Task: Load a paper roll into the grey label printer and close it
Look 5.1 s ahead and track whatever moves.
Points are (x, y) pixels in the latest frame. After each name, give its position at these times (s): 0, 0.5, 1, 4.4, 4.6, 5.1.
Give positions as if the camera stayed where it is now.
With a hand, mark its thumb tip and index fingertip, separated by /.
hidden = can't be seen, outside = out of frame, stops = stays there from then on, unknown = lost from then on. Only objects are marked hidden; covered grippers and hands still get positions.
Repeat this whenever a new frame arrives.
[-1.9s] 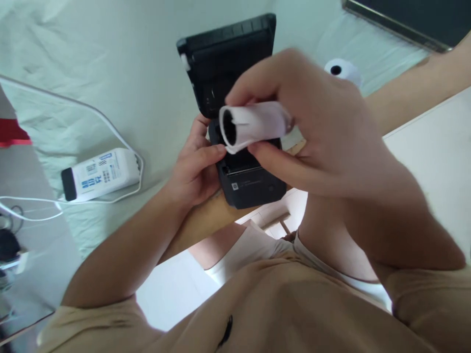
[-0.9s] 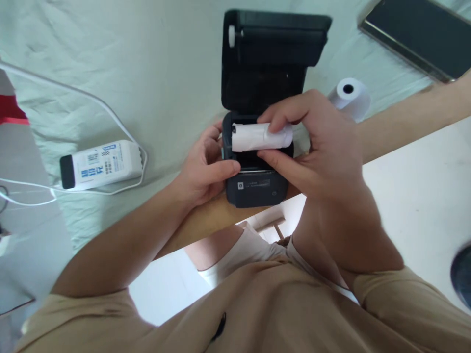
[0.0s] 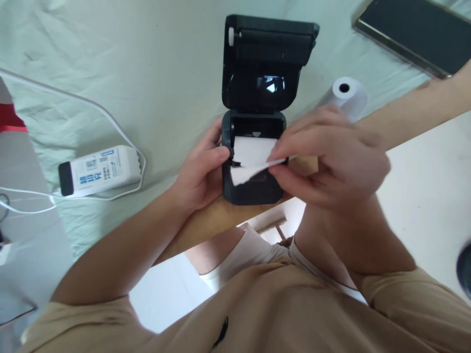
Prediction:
thin paper roll with wide black core: (255, 155) (253, 155) (252, 155) (393, 66) stops
thick paper roll with narrow core: (342, 100) (342, 100) (342, 100) (342, 100) (342, 100) (314, 127)
left hand: (232, 141)/(242, 126) (247, 177)/(236, 108) (252, 190)/(236, 106) (208, 123)/(233, 133) (208, 123)/(235, 134) (213, 125)/(236, 129)
right hand: (267, 163)/(267, 162) (305, 143)/(359, 50) (331, 132)/(341, 51) unknown

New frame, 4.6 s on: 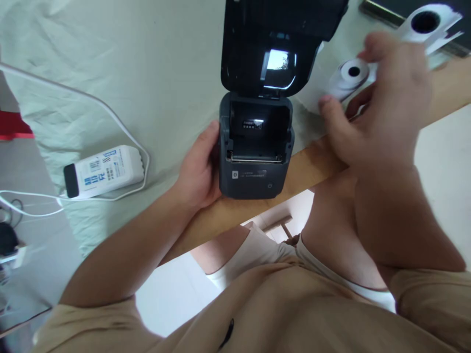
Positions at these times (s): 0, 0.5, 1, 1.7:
thick paper roll with narrow core: (342, 83) (322, 113) (331, 105) hidden
left hand: (209, 117)/(238, 126) (215, 118)/(239, 121) (210, 116)/(242, 125) (220, 112)/(252, 128)
right hand: (324, 104)/(350, 49) (309, 130)/(309, 90) (300, 129)/(307, 86) (291, 145)/(311, 38)

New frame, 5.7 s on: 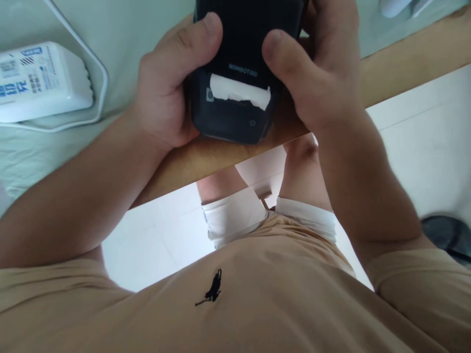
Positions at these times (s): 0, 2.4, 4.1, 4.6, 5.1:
grey label printer: (239, 64) (243, 48) (241, 51) (240, 53) (238, 55)
thin paper roll with wide black core: (397, 6) hidden outside hidden outside
left hand: (174, 24)/outside outside/(214, 19) (208, 7)/(234, 17) unknown
right hand: (264, 32)/(259, 4) outside (373, 4)/outside unknown

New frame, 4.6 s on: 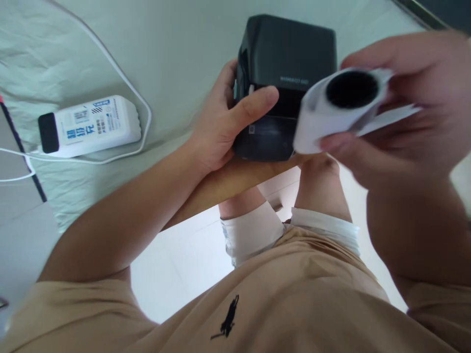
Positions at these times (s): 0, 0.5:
thin paper roll with wide black core: (339, 108) (297, 49)
right hand: (315, 151)/(332, 62) (277, 81)/(275, 36)

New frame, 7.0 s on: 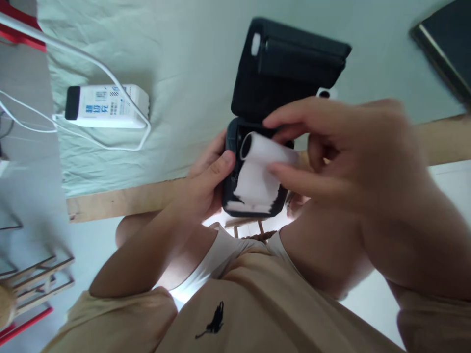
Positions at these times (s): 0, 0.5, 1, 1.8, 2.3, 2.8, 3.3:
thin paper roll with wide black core: (268, 155) (420, 60) (379, 75) stops
thick paper roll with narrow core: (326, 95) (326, 95) (326, 95) (313, 123) (316, 117) (284, 139) (256, 159)
right hand: (278, 162)/(269, 131) (371, 70)/(387, 65) (356, 98)/(369, 37) (302, 140)/(293, 101) (295, 135)/(303, 99) (287, 140)/(279, 132) (256, 180)/(263, 177)

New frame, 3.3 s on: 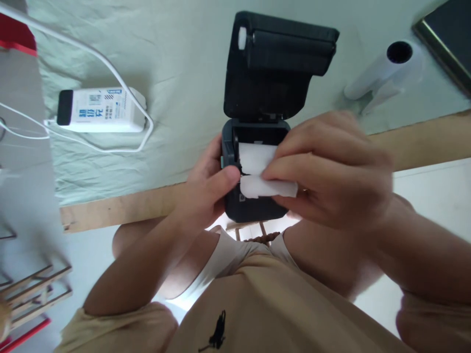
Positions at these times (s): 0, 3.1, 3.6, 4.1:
thick paper roll with narrow core: (259, 161) (261, 156) (265, 154) (448, 59)
left hand: (240, 155)/(251, 141) (222, 130)/(249, 139) (231, 138)/(250, 148) (219, 127)/(251, 140)

